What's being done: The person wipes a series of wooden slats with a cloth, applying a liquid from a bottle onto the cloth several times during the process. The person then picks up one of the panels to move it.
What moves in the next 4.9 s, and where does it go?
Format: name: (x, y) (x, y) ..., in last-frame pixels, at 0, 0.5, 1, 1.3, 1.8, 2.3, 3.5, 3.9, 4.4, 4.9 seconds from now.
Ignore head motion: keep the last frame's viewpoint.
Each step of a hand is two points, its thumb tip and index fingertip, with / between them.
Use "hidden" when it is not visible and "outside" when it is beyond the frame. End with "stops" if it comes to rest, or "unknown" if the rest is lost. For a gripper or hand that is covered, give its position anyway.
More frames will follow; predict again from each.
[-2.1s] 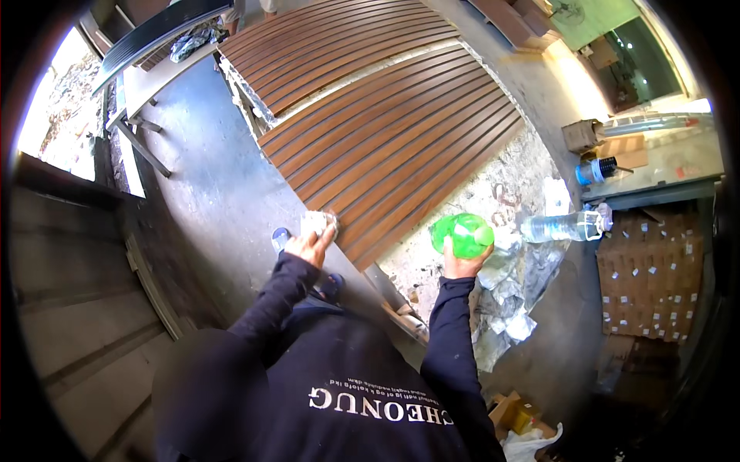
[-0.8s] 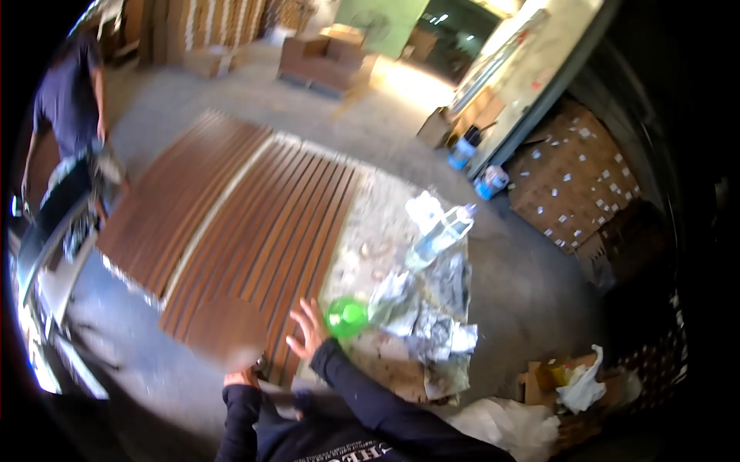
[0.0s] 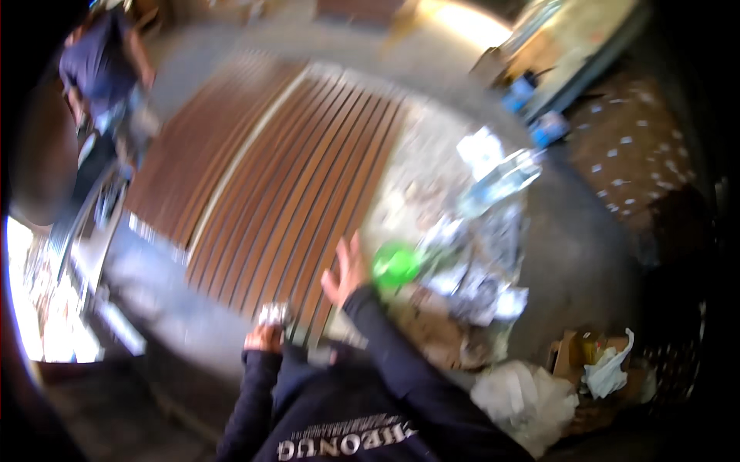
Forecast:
brown slatted wooden panel: (295, 206) (295, 206) (295, 206) (295, 206) (295, 206) (295, 206) (295, 206) (295, 206) (298, 205) (299, 237)
stained whitish wiping cloth: (273, 315) (291, 320) (303, 323) (298, 334) (319, 266) (338, 224) (342, 221) (233, 328) (231, 301) (204, 355)
left hand: (277, 332)/(275, 329) (291, 333)/(293, 327) (298, 340)/(303, 332) (294, 349)/(296, 343) (325, 278)/(322, 275) (337, 236)/(338, 232) (342, 239)/(342, 234) (236, 335)/(230, 328) (221, 282)/(224, 286) (203, 348)/(208, 344)
right hand: (328, 272)/(344, 241) (330, 277)/(341, 247) (336, 273)/(339, 245) (334, 269)/(337, 243) (341, 269)/(348, 240) (336, 279)/(356, 250) (347, 272)/(363, 245) (335, 272)/(353, 242) (334, 316)/(339, 318) (349, 363)/(355, 361)

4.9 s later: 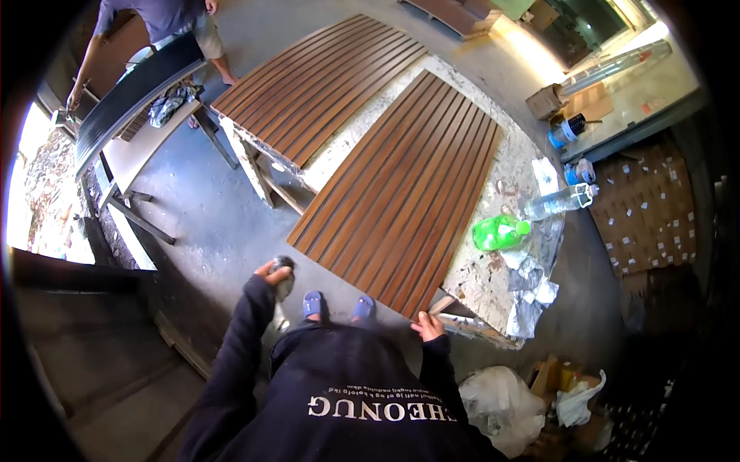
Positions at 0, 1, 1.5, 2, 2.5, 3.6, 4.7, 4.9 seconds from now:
stained whitish wiping cloth: (283, 275) (369, 176) (376, 161) (395, 164) (402, 155) (408, 165) (426, 127) (385, 178)
left hand: (287, 267)/(290, 264) (367, 190)/(368, 182) (377, 177)/(371, 178) (395, 178)/(394, 173) (405, 169)/(404, 165) (402, 180)/(404, 177) (420, 132)/(421, 127) (382, 190)/(379, 187)
right hand: (421, 310)/(420, 312) (433, 191)/(457, 180) (430, 188)/(454, 176) (432, 192)/(454, 179) (430, 192)/(452, 177) (431, 194)/(451, 179) (426, 195)/(446, 181) (433, 193)/(450, 181)

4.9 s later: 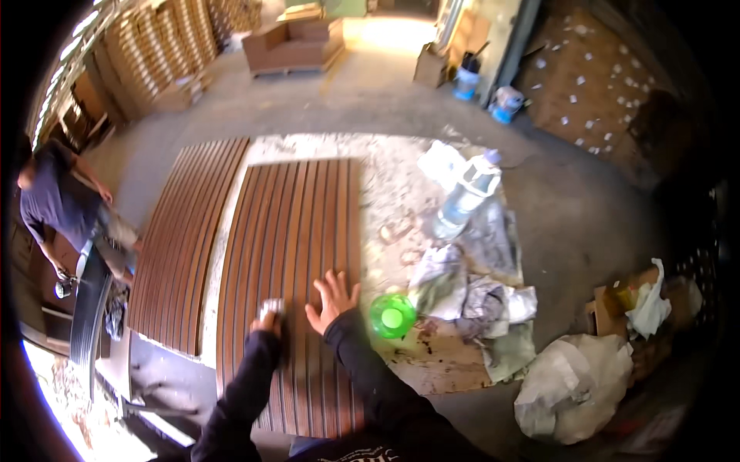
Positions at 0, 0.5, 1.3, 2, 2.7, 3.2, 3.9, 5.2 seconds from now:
green plastic bottle: (392, 315) (392, 315) (382, 305) (423, 241) (393, 280) (387, 295) (374, 295) (399, 258)
stained whitish wiping cloth: (272, 310) (321, 436) (272, 447) (254, 372) (289, 326) (315, 310) (313, 312) (298, 306)
left hand: (279, 321)/(276, 318) (318, 427)/(317, 422) (285, 449)/(260, 436) (271, 380)/(261, 370) (276, 322)/(278, 315) (300, 318)/(282, 310) (299, 356)/(288, 349) (295, 315)/(288, 318)
right hand: (310, 306)/(320, 281) (397, 353)/(434, 320) (372, 325)/(400, 279) (415, 252)/(441, 218) (397, 290)/(390, 243) (394, 304)/(378, 267) (380, 304)/(366, 269) (403, 270)/(393, 226)

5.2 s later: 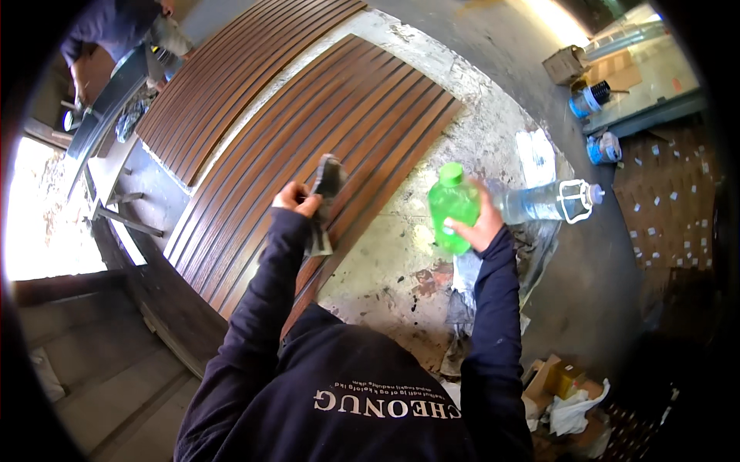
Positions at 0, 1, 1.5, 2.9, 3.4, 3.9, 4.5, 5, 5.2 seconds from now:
green plastic bottle: (454, 211) (478, 199) stops
stained whitish wiping cloth: (326, 191) (356, 197) (336, 241) (394, 136) (381, 136) (378, 147) (361, 180) (393, 161) (406, 140)
left hand: (317, 197)/(308, 196) (345, 216)/(352, 197) (322, 258)/(337, 238) (386, 151)/(388, 136) (372, 148)/(377, 126) (365, 157)/(369, 149) (350, 194)/(353, 180) (381, 170)/(387, 162) (390, 149)/(400, 140)
right hand: (448, 223)/(468, 178) (400, 225)/(419, 204) (396, 213)/(415, 177) (394, 215)/(398, 179) (397, 213)/(402, 177) (396, 214)/(399, 179) (396, 214)/(403, 178) (388, 216)/(397, 182) (386, 215)/(394, 182)

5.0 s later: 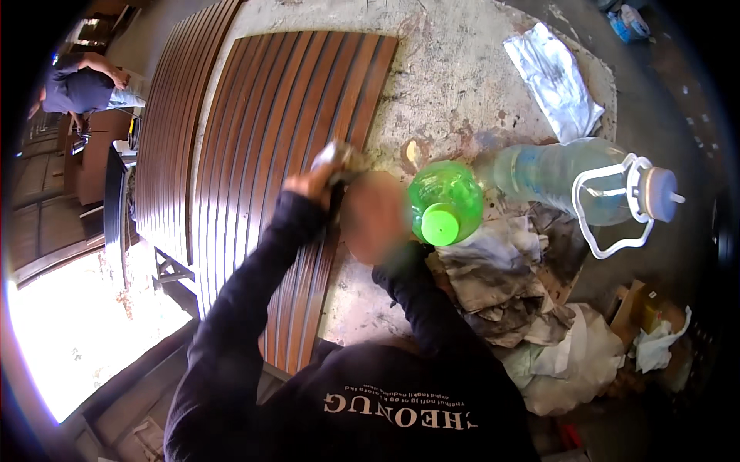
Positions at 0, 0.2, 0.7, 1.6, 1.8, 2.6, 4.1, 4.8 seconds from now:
brown slatted wooden panel: (283, 176) (283, 176) (283, 176) (283, 176) (283, 176) (283, 176) (284, 214) (258, 322)
stained whitish wiping cloth: (341, 161) (346, 124) (350, 113) (363, 93) (361, 39) (360, 96) (312, 363) (284, 411)
left hand: (332, 178)/(336, 164) (334, 145)/(341, 126) (331, 128)/(340, 111) (353, 105)/(351, 80) (364, 39)/(354, 34) (354, 111)/(351, 92) (295, 341)/(301, 335) (272, 398)/(276, 391)
right hand: (358, 232)/(351, 189) (355, 233)/(345, 194) (354, 233)/(343, 196) (362, 231)/(345, 195) (356, 234)/(336, 199) (355, 236)/(347, 192) (325, 319)/(330, 313) (303, 394)/(277, 380)

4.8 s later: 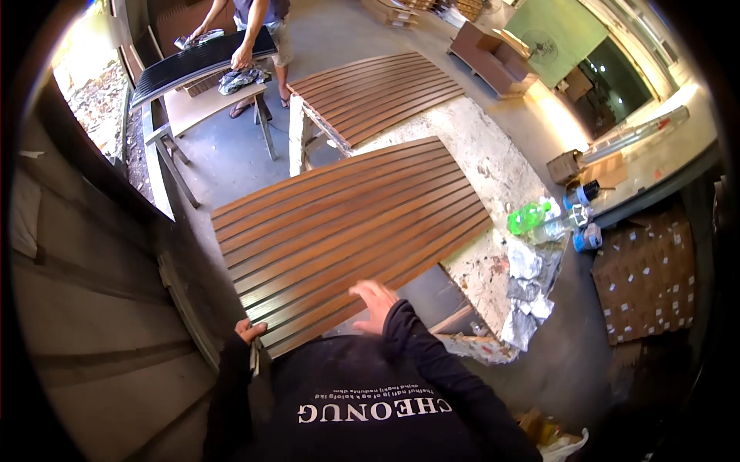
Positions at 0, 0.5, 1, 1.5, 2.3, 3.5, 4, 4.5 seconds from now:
brown slatted wooden panel: (353, 234) (358, 176) (487, 1) (414, 20) (440, 61) (454, 188) stops
stained whitish wiping cloth: (254, 356) (212, 363) (475, 42) (413, 57) (330, 98) (359, 146) (378, 177) (396, 170)
left hand: (262, 326)/(265, 324) (207, 340)/(185, 251) outside (449, 34)/(434, 8) (358, 59)/(365, 61) (364, 150)/(357, 140) (367, 189)/(374, 179) (386, 185)/(395, 176)
right hand: (358, 321)/(350, 286) (389, 265)/(376, 225) (462, 61)/(527, 18) (454, 99)/(449, 96) (472, 172)/(464, 175) (481, 241)/(509, 245) (447, 226)/(461, 223) (468, 201)/(482, 197)

